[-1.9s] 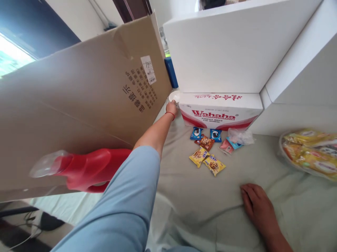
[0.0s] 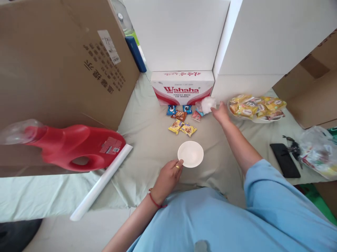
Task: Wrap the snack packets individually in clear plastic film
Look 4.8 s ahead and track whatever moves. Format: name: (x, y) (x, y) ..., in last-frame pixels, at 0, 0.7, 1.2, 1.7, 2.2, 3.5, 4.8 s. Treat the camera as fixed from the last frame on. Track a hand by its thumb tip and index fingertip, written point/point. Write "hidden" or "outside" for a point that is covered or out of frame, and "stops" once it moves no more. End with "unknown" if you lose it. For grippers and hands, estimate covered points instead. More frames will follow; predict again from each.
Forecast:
white paper bowl: (191, 154) (190, 155) (192, 153) (282, 148) hidden hidden hidden
left hand: (182, 166)/(185, 163) (183, 164)/(187, 163) (186, 166)/(188, 164) (195, 167)/(198, 164) (181, 171)/(182, 168) (177, 167)/(181, 169) (190, 160)/(187, 156)
right hand: (213, 106)/(218, 98) (192, 157)/(192, 157) (214, 142)/(210, 134) (295, 153)/(294, 157) (284, 80)/(289, 74) unknown

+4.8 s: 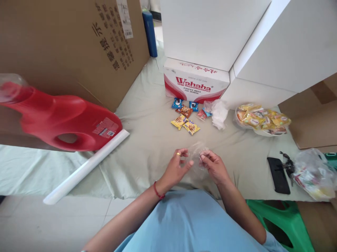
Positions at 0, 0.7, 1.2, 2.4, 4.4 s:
clear plastic film sheet: (196, 155) (195, 151) (195, 152) (186, 157) (198, 156)
left hand: (191, 160)/(187, 155) (171, 154)/(169, 154) (171, 157)/(171, 157) (162, 150)/(155, 145) (175, 164)/(178, 157)
right hand: (201, 156)/(201, 157) (221, 143)/(220, 142) (178, 142)/(176, 137) (223, 174)/(218, 171) (284, 104)/(276, 107)

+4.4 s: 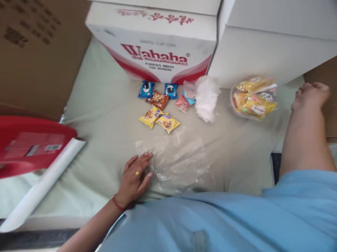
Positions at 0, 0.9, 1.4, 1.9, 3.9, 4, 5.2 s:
clear plastic film sheet: (176, 161) (176, 161) (173, 167) (175, 167) (175, 166) (175, 166) (176, 173)
light blue and pink snack packets: (185, 102) (185, 102) (185, 102) (185, 102) hidden (187, 100) (164, 176)
left hand: (149, 173)/(153, 163) (129, 166)/(133, 164) (157, 164)/(159, 150) (159, 168)/(159, 150) (157, 168)/(159, 152) (157, 168)/(159, 152) (156, 163)/(160, 147)
right hand: (316, 72)/(300, 79) (200, 165)/(198, 154) (150, 205)/(146, 200) (156, 99)/(159, 91) unknown

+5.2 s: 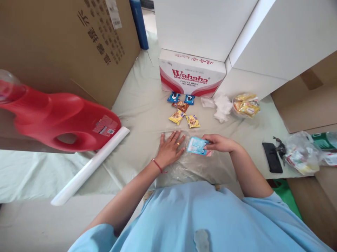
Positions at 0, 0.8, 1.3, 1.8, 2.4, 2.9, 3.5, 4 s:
clear plastic film sheet: (196, 157) (187, 158) (186, 157) (186, 156) (185, 157) (186, 156) (187, 158) (187, 159)
light blue and pink snack packets: (199, 146) (198, 145) (196, 149) (200, 148) (201, 148) (188, 146) (186, 148) (185, 146)
left hand: (183, 147)/(185, 136) (175, 150)/(173, 138) stops
right hand: (203, 148)/(202, 146) (193, 153)/(193, 136) (197, 155)/(193, 142) (202, 154)/(196, 142) (204, 154)/(197, 144) (189, 151)/(183, 142) (187, 155)/(182, 145) (182, 153)/(181, 142)

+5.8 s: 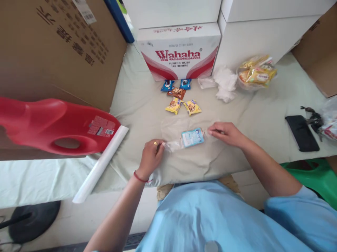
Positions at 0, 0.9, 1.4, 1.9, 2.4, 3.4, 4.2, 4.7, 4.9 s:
clear plastic film sheet: (190, 138) (195, 132) (193, 130) (193, 131) (194, 131) (186, 134) (194, 136) (201, 133) (199, 135)
light blue and pink snack packets: (193, 137) (185, 140) (185, 138) (185, 139) (189, 137) (194, 137) (190, 136) (194, 134) (193, 135)
left hand: (164, 144)/(166, 147) (180, 144)/(180, 137) (169, 135)/(158, 130) (156, 143)/(155, 143) (184, 139)/(187, 135) (192, 143)/(192, 135) (173, 134)/(169, 135) (196, 141)/(198, 134) (197, 149)/(198, 134)
right hand: (208, 132)/(206, 134) (187, 139)/(180, 134) (183, 142)/(178, 133) (183, 143)/(179, 133) (188, 137)/(182, 126) (187, 126)/(188, 127) (192, 144)/(184, 144) (200, 144)/(193, 146) (210, 132)/(212, 124)

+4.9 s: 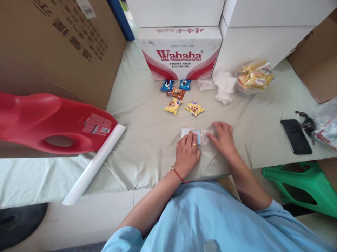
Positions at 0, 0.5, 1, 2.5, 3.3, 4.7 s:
clear plastic film sheet: (197, 136) (188, 134) (184, 137) (244, 102) (246, 103) (246, 103)
light blue and pink snack packets: (192, 136) (187, 134) (183, 137) (242, 103) (245, 103) (245, 103)
clear plastic film sheet: (206, 84) (206, 84) (206, 84) (206, 84) (202, 88) (204, 137)
left hand: (195, 149)/(197, 135) (197, 149)/(199, 136) (176, 160)/(184, 158) (169, 151)/(168, 147) (169, 153)/(172, 152) (178, 138)/(180, 138)
right hand: (209, 132)/(211, 125) (194, 126)/(195, 128) (180, 147)/(182, 136) (250, 101)/(257, 100) (208, 87)/(204, 87) (230, 137)/(233, 136)

